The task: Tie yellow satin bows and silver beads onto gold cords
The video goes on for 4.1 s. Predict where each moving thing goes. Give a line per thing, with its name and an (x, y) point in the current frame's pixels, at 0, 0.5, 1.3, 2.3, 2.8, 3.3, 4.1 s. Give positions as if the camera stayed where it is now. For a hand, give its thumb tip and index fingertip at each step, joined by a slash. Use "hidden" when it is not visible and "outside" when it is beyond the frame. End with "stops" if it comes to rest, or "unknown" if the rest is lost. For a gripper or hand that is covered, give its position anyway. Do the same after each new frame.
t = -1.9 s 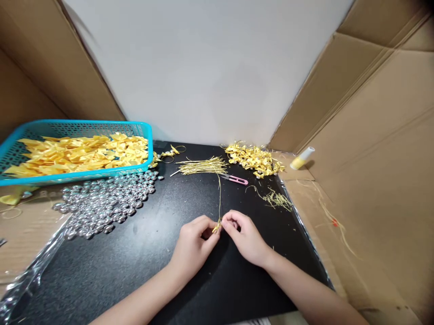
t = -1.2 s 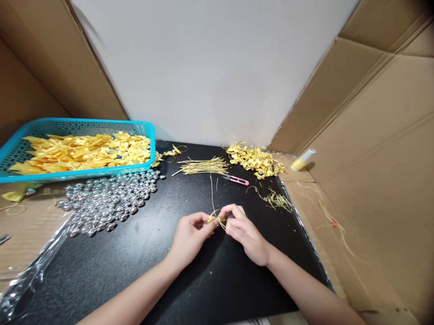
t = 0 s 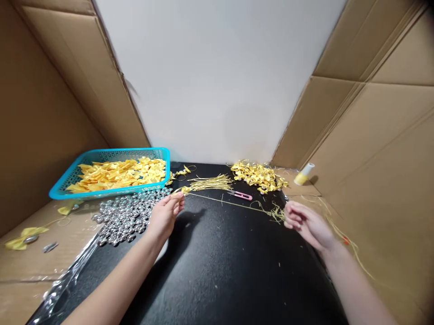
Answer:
yellow satin bow with silver bead and gold cord loop: (184, 190) (208, 145) (187, 130) (207, 150) (222, 153) (226, 155) (228, 157)
needle with yellow thread: (236, 204) (234, 189) (228, 145) (208, 170) (227, 176) (229, 179) (230, 181)
left hand: (186, 196)/(183, 195) (206, 148)/(203, 153) (185, 137)/(182, 135) (204, 153)/(202, 153) (220, 154)/(216, 160) (224, 156)/(220, 165) (224, 159)/(220, 161)
right hand: (289, 205)/(291, 213) (252, 215)/(251, 212) (286, 146)/(287, 149) (211, 198)/(200, 202) (230, 162)/(225, 159) (232, 162)/(228, 164) (234, 161)/(231, 166)

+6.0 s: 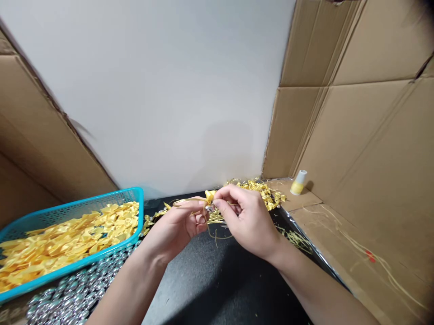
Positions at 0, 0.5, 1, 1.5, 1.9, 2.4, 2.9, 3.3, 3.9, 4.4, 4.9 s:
right hand: (217, 201)/(216, 208) (216, 200)/(215, 208) (217, 198)/(215, 203) (218, 195)/(219, 203) (215, 194)/(216, 198) (228, 189)/(226, 195) (223, 197)/(222, 205) stops

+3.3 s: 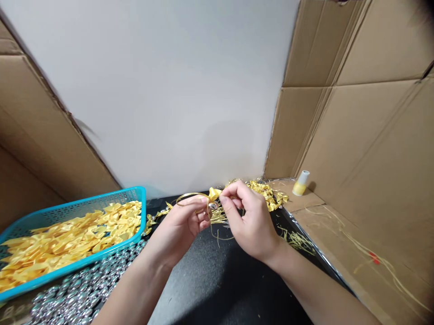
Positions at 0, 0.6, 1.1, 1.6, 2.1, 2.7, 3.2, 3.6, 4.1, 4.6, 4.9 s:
needle with yellow thread: (220, 235) (220, 235) (221, 236) (221, 236) (222, 237) (222, 239) (220, 238) (220, 238) (219, 226) (217, 227) (221, 231)
right hand: (224, 196)/(223, 205) (225, 196)/(224, 203) (224, 196)/(223, 204) (225, 195)/(225, 203) (223, 195)/(223, 204) (220, 198)/(220, 206) (224, 193)/(222, 198) (221, 193)/(221, 202) (216, 198)/(211, 197) (216, 195)/(214, 197) (215, 198)/(210, 203)

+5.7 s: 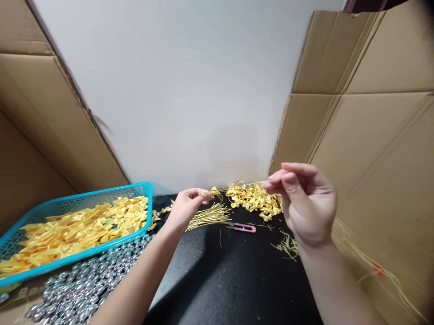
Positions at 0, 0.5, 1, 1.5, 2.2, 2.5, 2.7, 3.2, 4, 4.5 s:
yellow satin bow with silver bead and gold cord loop: (214, 192) (217, 196) (214, 199) (216, 198) (217, 189) (218, 189) (216, 190) (222, 201) (252, 249) (250, 236)
needle with yellow thread: (248, 186) (254, 186) (297, 181) (297, 178) (222, 217) (232, 209) (260, 222) (272, 214) (293, 224) (304, 204)
left hand: (212, 193)/(210, 201) (217, 197)/(215, 201) (214, 200)/(213, 204) (215, 199)/(214, 202) (216, 191)/(220, 192) (216, 194)/(217, 192) (212, 196)/(212, 197) (216, 206)/(221, 200) (250, 244)/(253, 249) (252, 235)/(249, 243)
right hand: (284, 175)/(286, 169) (286, 177)/(292, 166) (352, 171)/(371, 163) (364, 168)/(379, 166) (228, 198)/(218, 198) (245, 185)/(237, 183) (305, 157)/(303, 158) (337, 152)/(336, 151) (341, 150)/(340, 149) (386, 151)/(387, 149)

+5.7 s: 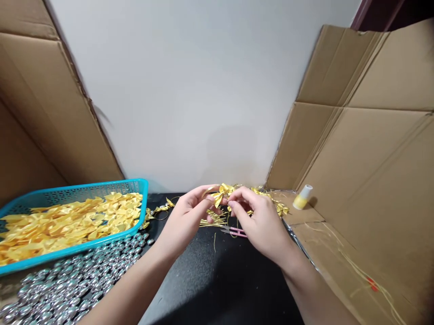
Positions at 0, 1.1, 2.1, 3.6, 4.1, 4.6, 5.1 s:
needle with yellow thread: (231, 226) (233, 228) (224, 230) (226, 236) (223, 232) (221, 236) (221, 237)
left hand: (220, 199)/(222, 191) (218, 199)/(217, 194) (213, 200)/(210, 202) (215, 196)/(209, 211) (217, 201)/(215, 212) (216, 202)/(213, 204) (212, 201)/(212, 206)
right hand: (232, 202)/(229, 210) (233, 204)/(231, 211) (225, 201)/(225, 207) (223, 204)/(223, 210) (220, 204)/(219, 206) (218, 205)/(219, 207) (217, 205)/(221, 210)

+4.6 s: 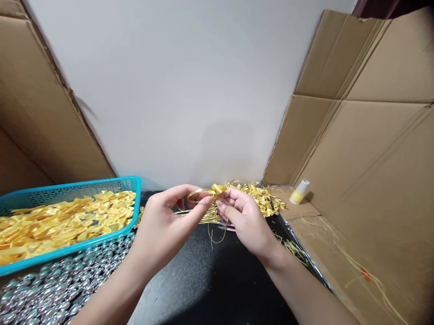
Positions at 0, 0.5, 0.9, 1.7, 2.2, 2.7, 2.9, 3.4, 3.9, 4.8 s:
needle with yellow thread: (216, 235) (216, 237) (215, 237) (218, 242) (218, 242) (220, 242) (217, 241) (216, 230) (219, 218) (220, 214)
left hand: (211, 199)/(208, 202) (207, 199)/(207, 204) (203, 197)/(204, 204) (205, 198)/(202, 207) (206, 199)/(202, 209) (216, 202)/(213, 198) (216, 198)/(214, 206) (210, 194)/(208, 199) (212, 194)/(207, 198) (208, 194)/(200, 200)
right hand: (213, 203)/(214, 204) (212, 203)/(217, 208) (212, 204)/(217, 210) (212, 205)/(214, 208) (212, 205)/(215, 209) (216, 201)/(220, 206) (214, 201)/(214, 203) (212, 198)/(215, 205) (219, 195)/(216, 194) (230, 191)/(227, 195)

